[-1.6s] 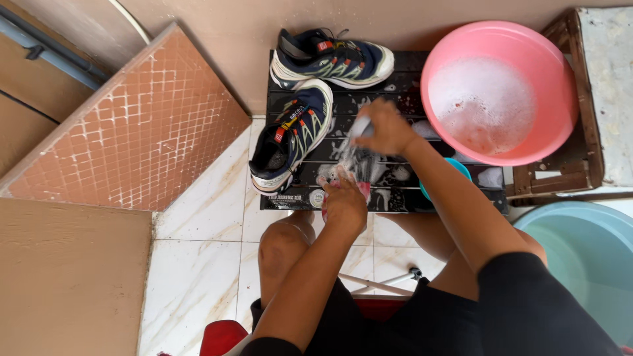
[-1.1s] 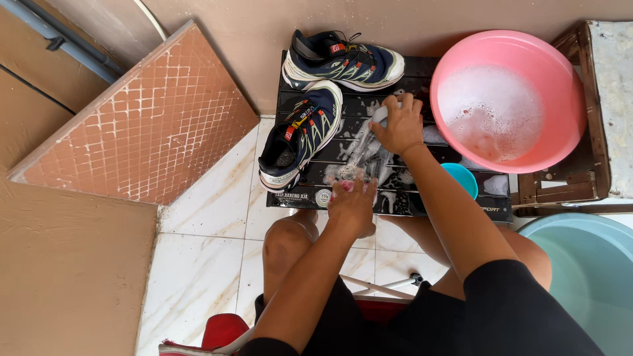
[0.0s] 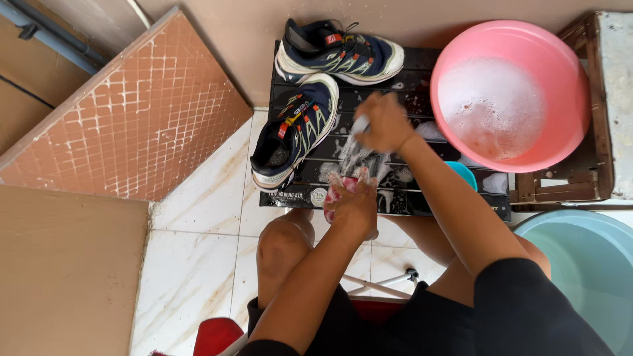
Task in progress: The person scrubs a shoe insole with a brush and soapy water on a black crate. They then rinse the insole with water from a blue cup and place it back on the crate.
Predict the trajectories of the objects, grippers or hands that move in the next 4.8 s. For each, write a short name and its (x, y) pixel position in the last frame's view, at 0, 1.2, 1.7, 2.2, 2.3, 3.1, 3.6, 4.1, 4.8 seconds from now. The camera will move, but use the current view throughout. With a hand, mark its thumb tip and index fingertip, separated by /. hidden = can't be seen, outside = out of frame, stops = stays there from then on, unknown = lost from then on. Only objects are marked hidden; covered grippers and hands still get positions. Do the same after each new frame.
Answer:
grey and red shoe insole: (356, 168) (362, 164) (362, 157) (360, 162) (361, 166) (355, 172) (348, 183) (354, 170) (360, 162)
white scrub brush: (361, 125) (375, 139) (371, 164) (373, 161) (387, 130) (362, 130) (345, 161) (358, 137) (393, 115)
left hand: (369, 238)/(371, 186) (371, 233)/(372, 183) (365, 223)/(355, 182) (361, 225)/(353, 180) (375, 232)/(364, 188) (373, 211)/(373, 189) (374, 217)/(383, 188) (377, 244)/(385, 189) (373, 240)/(382, 187)
right hand: (360, 133)/(361, 119) (375, 133)/(383, 127) (369, 159)/(372, 145) (369, 165)/(374, 145) (380, 141)/(390, 122) (354, 140)/(366, 125) (341, 167)/(344, 152) (349, 156)/(353, 138) (391, 120)/(397, 106)

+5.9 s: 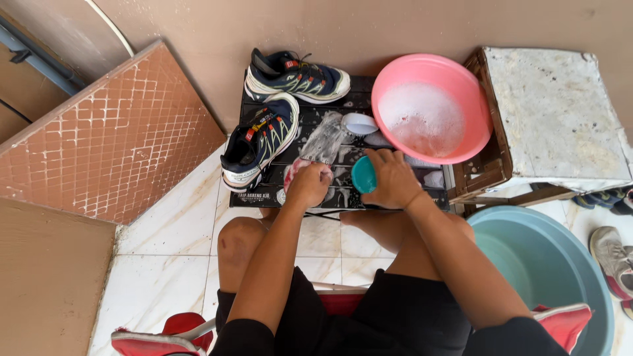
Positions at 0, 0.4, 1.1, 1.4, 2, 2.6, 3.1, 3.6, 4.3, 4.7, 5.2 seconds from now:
grey and red shoe insole: (318, 152) (317, 149) (324, 174) (324, 174) (324, 174) (316, 142) (320, 140) (325, 131) (325, 131) (285, 143) (143, 209)
turquoise blue plastic cup: (367, 175) (360, 164) (327, 143) (324, 143) (333, 138) (347, 128) (336, 147) (334, 167) (348, 158) (407, 133) (439, 154)
left hand: (328, 176)/(331, 175) (338, 165)/(337, 178) (309, 132)/(311, 133) (307, 133)/(305, 132) (315, 129)/(318, 138) (323, 165)/(329, 156) (320, 175)/(314, 148) (332, 193)/(322, 155) (349, 185)/(332, 138) (298, 177)/(285, 145) (169, 232)/(139, 210)
right hand: (362, 198)/(368, 152) (346, 185)/(366, 142) (357, 157)/(355, 159) (331, 163)/(333, 174) (322, 163)/(355, 111) (342, 150)/(351, 97) (337, 174)/(337, 122) (333, 195)/(329, 134) (358, 164)/(352, 132) (421, 107)/(405, 112) (443, 145)/(451, 135)

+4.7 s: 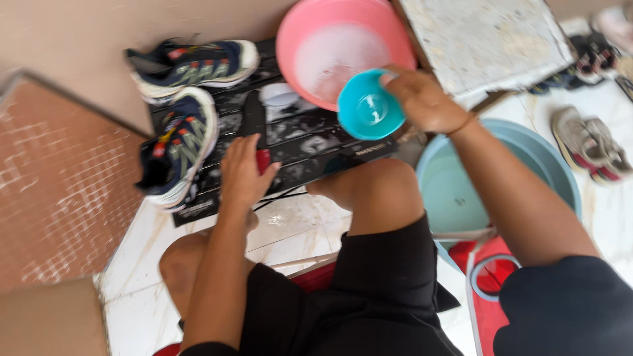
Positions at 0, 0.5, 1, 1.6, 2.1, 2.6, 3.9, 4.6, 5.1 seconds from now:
grey and red shoe insole: (255, 133) (122, 222) (99, 285) (134, 255) (258, 152) (306, 141) (309, 153) stops
turquoise blue plastic cup: (372, 105) (419, 121) (363, 146) (359, 130) (364, 134) (338, 148) (340, 140) (336, 136) (333, 127)
left hand: (277, 166)/(258, 135) (155, 241)/(120, 224) (125, 291)/(89, 282) (157, 260)/(127, 242) (269, 182)/(255, 157) (311, 171)/(287, 144) (296, 156)/(283, 143) (299, 148)/(292, 140) (294, 144)/(291, 141)
right hand: (385, 75)/(371, 82) (422, 110)/(430, 98) (373, 133)/(377, 130) (366, 109)/(372, 126) (375, 121)/(363, 126) (354, 143)/(343, 138) (338, 166)/(348, 119) (331, 159)/(342, 110) (326, 149)/(343, 104)

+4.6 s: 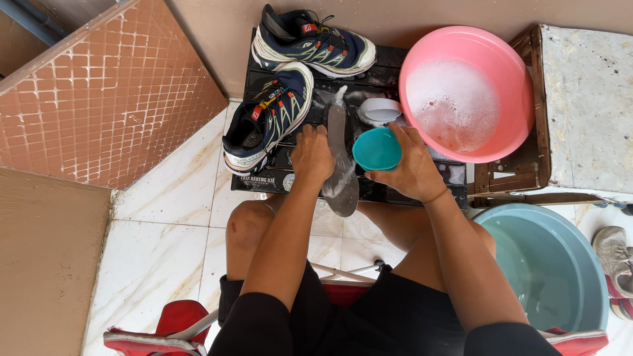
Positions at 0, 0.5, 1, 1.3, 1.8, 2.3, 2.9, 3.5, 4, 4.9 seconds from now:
grey and red shoe insole: (339, 160) (339, 161) (345, 130) (338, 136) (338, 142) (339, 142) (343, 140) (339, 162) (345, 144) (356, 124)
turquoise blue plastic cup: (377, 150) (378, 141) (380, 139) (381, 136) (376, 147) (389, 143) (401, 130) (374, 132) (382, 154) (394, 161)
left hand: (329, 150)/(324, 139) (324, 143)/(322, 139) (329, 122)/(328, 117) (323, 129)/(322, 122) (324, 146)/(317, 116) (325, 135)/(326, 126) (326, 139)/(326, 129) (324, 151)/(322, 137) (328, 136)/(333, 126) (337, 122)/(343, 114)
right hand: (367, 175)/(391, 123) (365, 164)/(394, 117) (366, 163)/(397, 111) (366, 162)/(397, 107) (370, 175)/(384, 115) (382, 172)/(403, 111) (382, 160)/(427, 96) (374, 157)/(382, 98) (376, 177)/(398, 127) (381, 149)/(412, 112)

